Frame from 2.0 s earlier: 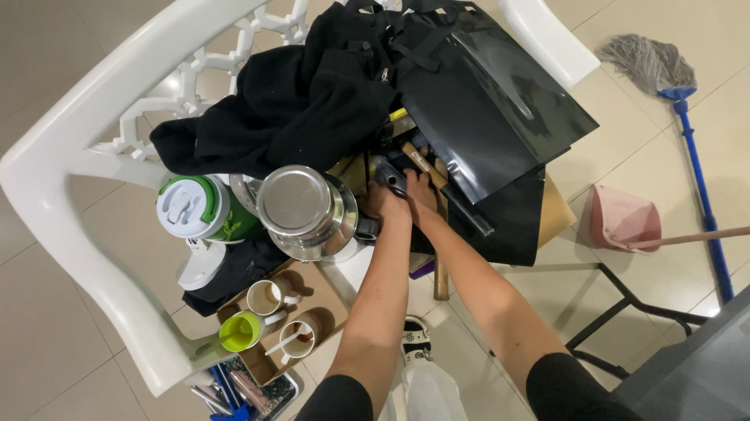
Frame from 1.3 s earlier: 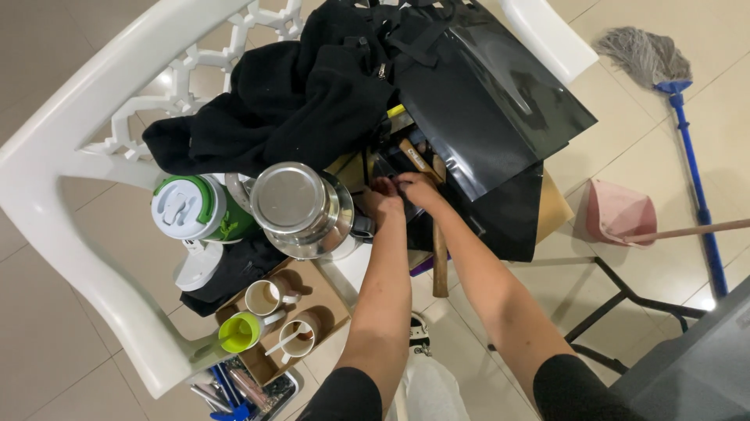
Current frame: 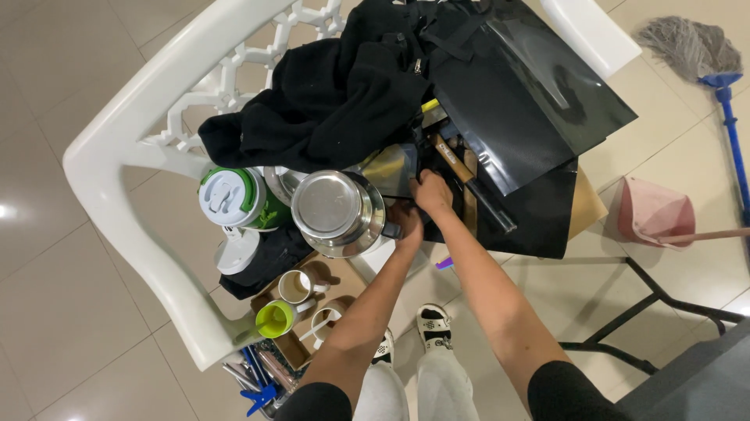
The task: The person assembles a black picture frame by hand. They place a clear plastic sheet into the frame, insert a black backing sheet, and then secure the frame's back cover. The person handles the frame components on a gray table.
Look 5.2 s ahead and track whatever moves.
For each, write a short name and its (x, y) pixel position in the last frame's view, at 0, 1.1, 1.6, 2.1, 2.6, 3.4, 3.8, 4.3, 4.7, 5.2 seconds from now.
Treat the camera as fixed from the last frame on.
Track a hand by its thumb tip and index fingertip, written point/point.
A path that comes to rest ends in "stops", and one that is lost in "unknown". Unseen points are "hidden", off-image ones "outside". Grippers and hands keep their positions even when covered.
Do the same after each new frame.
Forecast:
black-framed clear plastic panel: (393, 175) (391, 176) (395, 180) (430, 203) (463, 221) outside outside outside outside outside
black-framed clear plastic panel: (389, 171) (389, 165) (393, 171) (428, 194) (476, 236) hidden hidden outside outside hidden
stainless steel thermos: (340, 215) (342, 197) (345, 190) (356, 191) outside stops
left hand: (412, 206)/(407, 200) (402, 218)/(402, 223) (397, 215)/(398, 215) (395, 213)/(389, 211) (410, 246)/(396, 251) (629, 391)/(619, 378) outside outside outside outside
right hand: (411, 180)/(421, 183) (404, 177)/(415, 178) (414, 184)/(421, 185) (441, 204)/(447, 211) (472, 238)/(481, 244) outside outside outside outside outside

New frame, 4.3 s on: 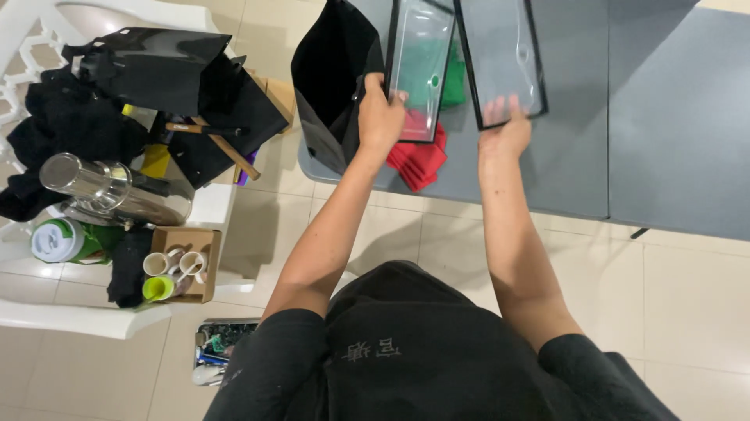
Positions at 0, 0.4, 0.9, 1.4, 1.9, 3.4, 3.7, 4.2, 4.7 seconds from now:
black-framed clear plastic panel: (418, 68) (457, 37) (456, 42) (436, 88) (462, 80) (450, 103) (446, 106) (452, 110) (470, 111)
black-framed clear plastic panel: (500, 56) (469, 127) (573, 157) stops
black plastic box body: (336, 88) (336, 88) (336, 88) (408, 157) (443, 135) (445, 144) (449, 143) (443, 140) (441, 149)
left hand: (400, 91)/(384, 77) (433, 92)/(427, 54) (418, 78)/(415, 27) (391, 97)/(390, 71) (406, 141)/(393, 91) (397, 138)/(401, 107) (396, 123)/(396, 99) (380, 58)/(379, 44) (386, 68)/(388, 63)
right hand: (524, 108)/(522, 101) (466, 142)/(463, 133) (508, 74)/(502, 63) (470, 82)/(475, 73) (488, 66)/(495, 45) (474, 89)/(491, 57) (470, 93)/(481, 66) (489, 84)/(484, 66) (506, 80)/(498, 63)

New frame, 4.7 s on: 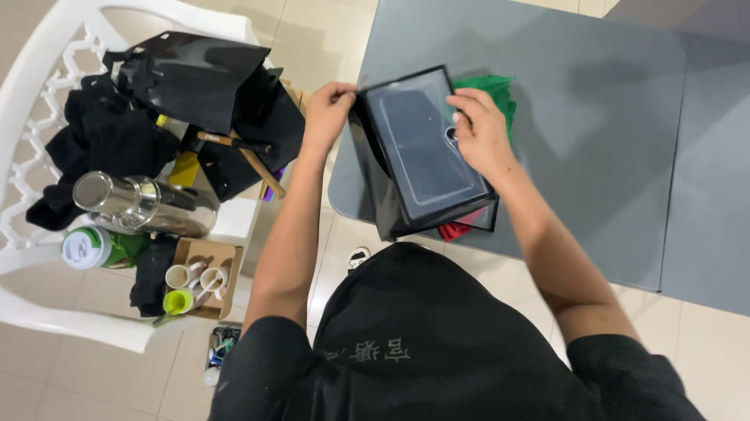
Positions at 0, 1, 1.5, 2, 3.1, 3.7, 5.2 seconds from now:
black-framed clear plastic panel: (424, 144) (411, 167) (421, 166) (469, 97) (413, 136) (399, 128) (406, 117)
black plastic box body: (404, 175) (399, 187) (400, 184) (396, 142) (397, 160) stops
left hand: (351, 95)/(354, 90) (351, 125)/(366, 109) (344, 131)/(358, 117) (339, 126)/(348, 110) (337, 91)/(351, 89) (319, 106)/(342, 95) (333, 132)/(334, 94)
right hand: (458, 116)/(450, 100) (390, 202)/(388, 129) (399, 205)/(389, 136) (456, 132)/(458, 47) (415, 182)/(372, 133) (404, 174)/(358, 129) (407, 163)/(367, 121)

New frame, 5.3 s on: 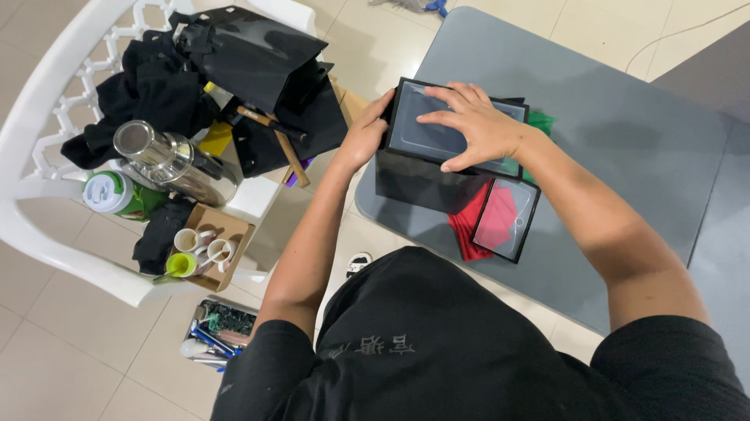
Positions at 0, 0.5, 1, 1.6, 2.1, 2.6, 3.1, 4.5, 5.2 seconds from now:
left hand: (381, 124)/(391, 90) (396, 120)/(388, 90) (393, 121)/(386, 88) (390, 122)/(384, 84) (395, 93)/(406, 83) (399, 88)/(409, 86) (386, 82)/(402, 91) (399, 165)/(369, 116) (411, 164)/(374, 108)
right hand: (448, 170)/(421, 122) (443, 172)/(415, 124) (437, 174)/(413, 124) (423, 110)/(429, 89) (425, 109)/(432, 89) (430, 110)/(439, 90) (428, 103)/(437, 89) (434, 95)/(440, 85) (440, 98)/(446, 83)

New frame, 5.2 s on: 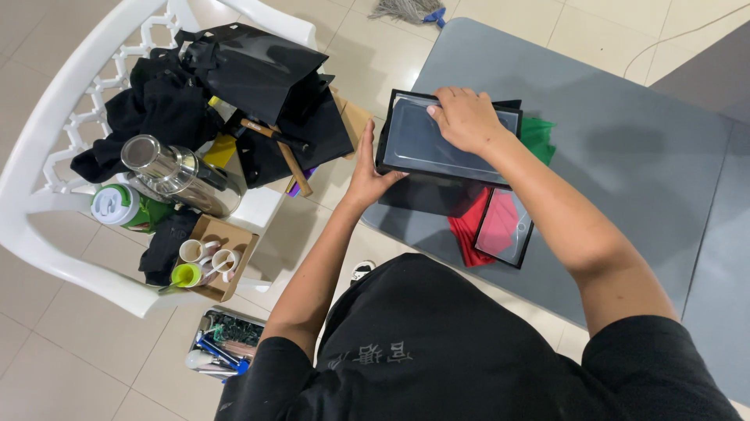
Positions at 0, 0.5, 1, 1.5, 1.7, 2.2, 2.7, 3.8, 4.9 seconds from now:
black-framed clear plastic panel: (450, 138) (445, 145) (444, 144) (446, 136) (446, 135) (442, 132) (443, 131) (447, 129) (447, 123)
black plastic box body: (436, 178) (432, 181) (431, 180) (432, 175) (432, 174) (430, 172) (430, 170) (432, 166) (425, 164)
left hand: (406, 174)/(368, 120) (406, 179)/(377, 123) (404, 183)/(377, 124) (390, 153)/(379, 124) (390, 152)/(381, 123) (394, 102)/(393, 89) (391, 108)/(400, 93) (382, 86)/(397, 89) (386, 88)/(396, 87)
right hand: (432, 109)/(438, 95) (426, 122)/(411, 102) (426, 120)/(409, 103) (429, 114)/(407, 101) (427, 111)/(409, 97) (417, 102)/(411, 89) (419, 100)/(414, 86) (421, 98)/(416, 84) (393, 163)/(387, 130)

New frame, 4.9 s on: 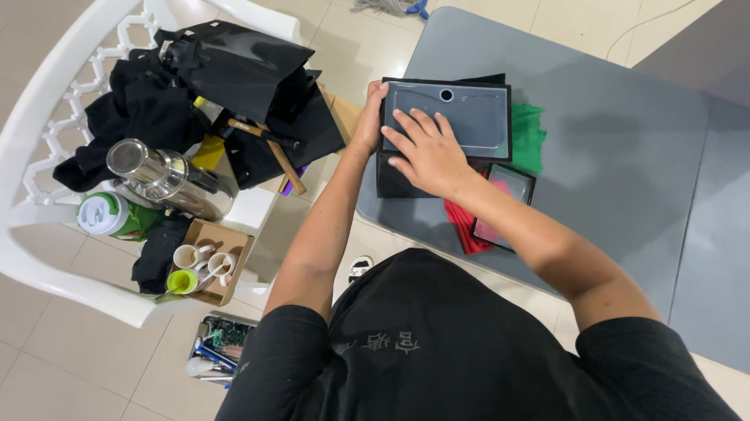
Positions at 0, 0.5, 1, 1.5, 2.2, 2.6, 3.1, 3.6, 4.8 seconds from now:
black-framed clear plastic panel: (445, 119) (447, 122) (448, 121) (452, 116) (455, 111) (449, 104) (449, 111) (450, 116) (468, 100)
black plastic box body: (424, 161) (425, 164) (427, 162) (431, 154) (433, 152) (434, 148) (433, 155) (436, 152) (425, 146)
left hand: (381, 85)/(391, 84) (385, 88)/(390, 85) (385, 89)/(389, 86) (384, 93)/(387, 88) (386, 91)/(387, 85) (378, 86)/(379, 81) (383, 89)/(385, 85) (386, 85)/(390, 86) (376, 139)/(367, 111)
right hand: (393, 163)/(386, 129) (396, 168)/(388, 133) (386, 168)/(391, 134) (401, 171)/(394, 139) (490, 144)/(518, 121) (470, 157)/(492, 126) (515, 67)/(506, 58) (448, 129)/(446, 66) (454, 144)/(439, 80)

